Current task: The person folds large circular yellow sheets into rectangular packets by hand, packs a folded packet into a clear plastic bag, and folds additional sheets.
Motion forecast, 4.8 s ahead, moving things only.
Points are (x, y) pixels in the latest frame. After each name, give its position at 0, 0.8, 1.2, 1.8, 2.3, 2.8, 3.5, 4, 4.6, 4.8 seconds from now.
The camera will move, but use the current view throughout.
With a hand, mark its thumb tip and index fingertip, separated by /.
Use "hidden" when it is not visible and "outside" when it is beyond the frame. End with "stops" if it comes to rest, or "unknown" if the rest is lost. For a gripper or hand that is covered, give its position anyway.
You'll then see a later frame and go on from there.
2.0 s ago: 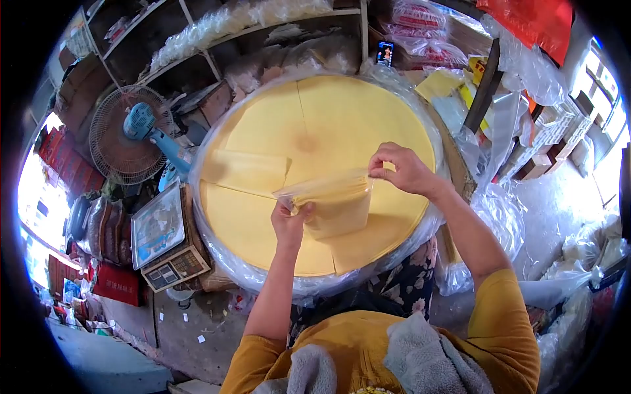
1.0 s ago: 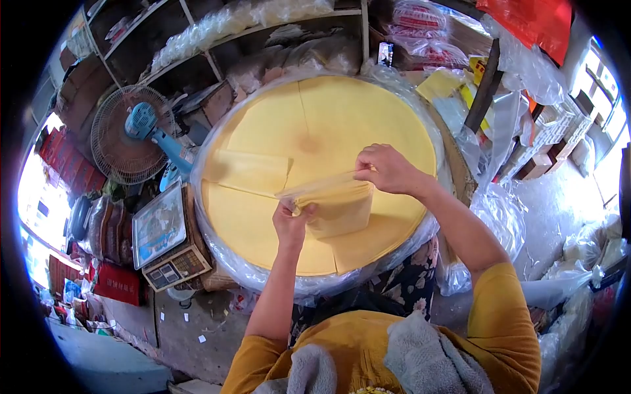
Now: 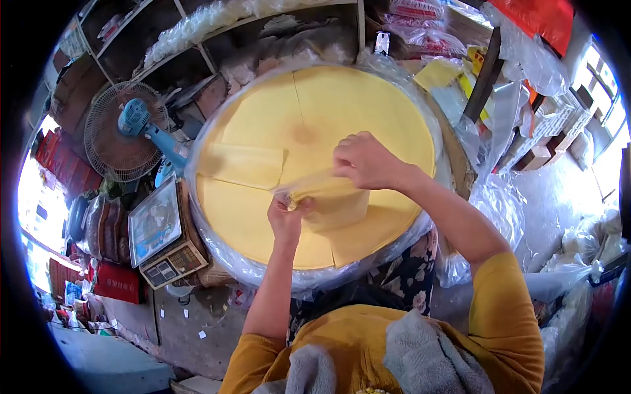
yellow packet in clear plastic bag: (333, 202) (333, 203) (333, 206) (328, 207) (331, 208) (324, 217) (336, 211) (333, 199) (413, 202) (485, 216)
left hand: (311, 200)/(299, 188) (310, 201)/(299, 186) (310, 201)/(299, 187) (311, 203)/(300, 191) (313, 205)/(300, 196) (345, 204)/(334, 177) (356, 217)/(346, 194) (321, 229)/(322, 219) (394, 235)/(393, 222) (464, 248)/(460, 220)
right hand: (339, 173)/(346, 170) (326, 177)/(333, 174) (320, 179)/(326, 175) (310, 184)/(317, 179) (298, 189)/(306, 185) (357, 180)/(360, 185) (374, 180)/(376, 185) (356, 154)/(356, 157) (446, 253)/(434, 244) (491, 247)/(479, 237)

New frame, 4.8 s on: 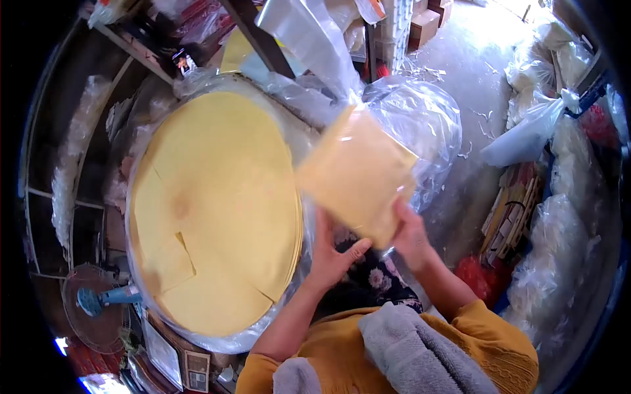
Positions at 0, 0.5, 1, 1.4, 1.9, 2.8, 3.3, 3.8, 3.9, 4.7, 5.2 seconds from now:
yellow packet in clear plastic bag: (359, 175) (413, 117) (400, 127) (397, 125) (395, 137) stops
small folded yellow sheet: (168, 266) (168, 266) (168, 266) (168, 266) (168, 266) (180, 253) (211, 262) (209, 256) (213, 255) (211, 253) (225, 257)
left hand: (353, 236)/(328, 206) (292, 208)/(276, 191) (291, 210)/(276, 191) (285, 223)/(270, 200) (225, 311)/(210, 297) (207, 277)/(201, 266) (229, 305)/(226, 293) (223, 299)/(222, 290) (220, 295)/(222, 290) (244, 281)/(226, 267) (242, 290)/(234, 276)
right hand: (401, 197)/(383, 189) (433, 130)/(431, 127) (415, 139)/(416, 140) (412, 163)/(418, 152) (340, 236)/(343, 206) (323, 240)/(322, 210) (288, 236)/(267, 229) (253, 259)/(241, 257) (254, 257)/(246, 252) (238, 264)/(225, 250) (218, 220)/(223, 213)

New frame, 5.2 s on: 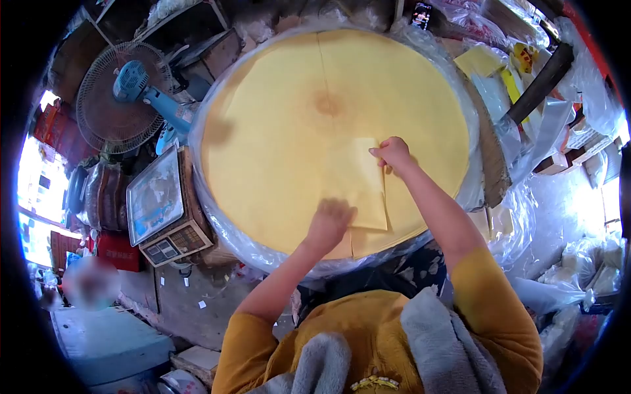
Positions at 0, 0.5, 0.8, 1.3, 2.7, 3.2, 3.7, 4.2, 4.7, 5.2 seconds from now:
small folded yellow sheet: (355, 185) (357, 200) (356, 204) (354, 200) (338, 175) (174, 181) (149, 208) stops
left hand: (342, 223)/(353, 208) (344, 228)/(352, 215) (343, 224)/(353, 215) (326, 213)/(325, 200) (325, 183)/(304, 167) (185, 213)/(163, 199) (188, 216)/(177, 204) (296, 272)/(303, 267) (307, 275)/(314, 269) (310, 276)/(318, 271)
right hand: (374, 153)/(380, 151) (391, 186)/(377, 177) (390, 215)/(368, 196) (385, 206)/(374, 193) (363, 187)/(367, 170) (360, 223)/(358, 207) (345, 246)/(347, 244) (331, 253)/(333, 247) stops

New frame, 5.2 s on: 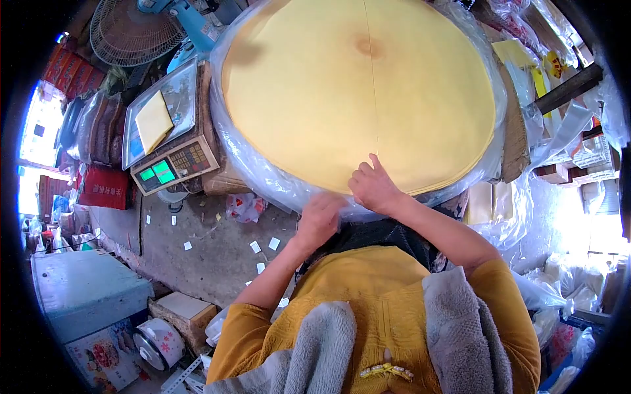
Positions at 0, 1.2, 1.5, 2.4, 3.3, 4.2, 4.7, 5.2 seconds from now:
large rounded yellow sheet: (300, 92) (303, 78) (304, 77) (298, 84) (301, 63) (366, 54) (409, 60) (452, 52)
left hand: (333, 210)/(345, 204) (348, 200)/(356, 185) (348, 196)/(357, 180) (320, 175)/(307, 158) (274, 115)/(244, 104) unknown
right hand: (357, 191)/(359, 185) (361, 174)/(363, 170) (366, 178)/(364, 172) (323, 153)/(322, 151) (287, 73)/(292, 74) (410, 20)/(410, 23) (456, 56)/(455, 61) (526, 74)/(520, 76)

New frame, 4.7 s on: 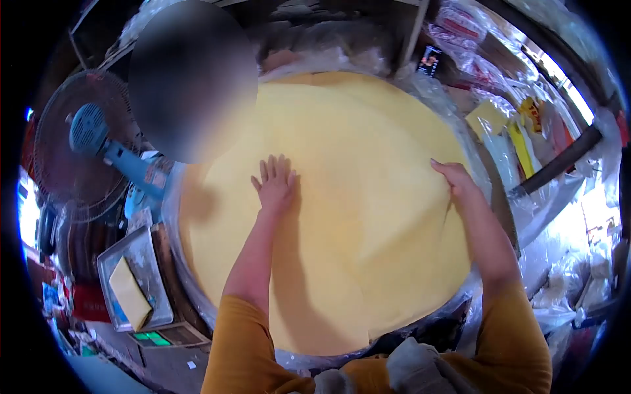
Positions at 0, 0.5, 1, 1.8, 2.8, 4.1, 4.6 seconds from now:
large rounded yellow sheet: (380, 172) (427, 152) (485, 149) (437, 253) (395, 237) (358, 250) (348, 243)
left hand: (290, 177)/(278, 160) (306, 176)/(291, 159) (325, 184)/(314, 165) (436, 259)/(427, 227) (301, 225)/(300, 229) (251, 275)/(242, 261) (332, 275)/(319, 252)
right hand: (434, 165)/(433, 169) (511, 158)/(505, 159) (588, 159)/(581, 153) (403, 356)/(392, 349) (422, 326)/(412, 314) (448, 262)/(452, 262) (443, 254)/(446, 249)

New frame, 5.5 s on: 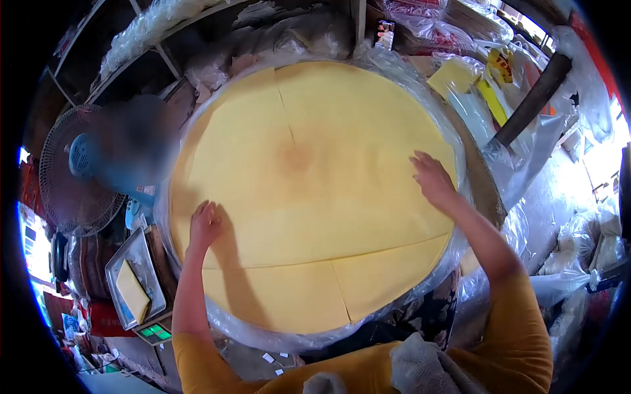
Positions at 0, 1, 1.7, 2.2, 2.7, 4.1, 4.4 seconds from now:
large rounded yellow sheet: (315, 207) (311, 196) (314, 212) (314, 213) (330, 203) (336, 211) (335, 209)
left hand: (219, 221)/(213, 202) (199, 183)/(199, 179) (277, 194)/(267, 170) (216, 202)/(200, 193) (287, 230)/(292, 205) (317, 274)/(310, 272) (317, 274)/(310, 272)
right hand: (417, 179)/(411, 161) (440, 147)/(444, 138) (388, 175)/(373, 159) (414, 163)/(407, 148) (429, 200)/(438, 193) (376, 249)/(386, 231) (376, 235)/(382, 229)

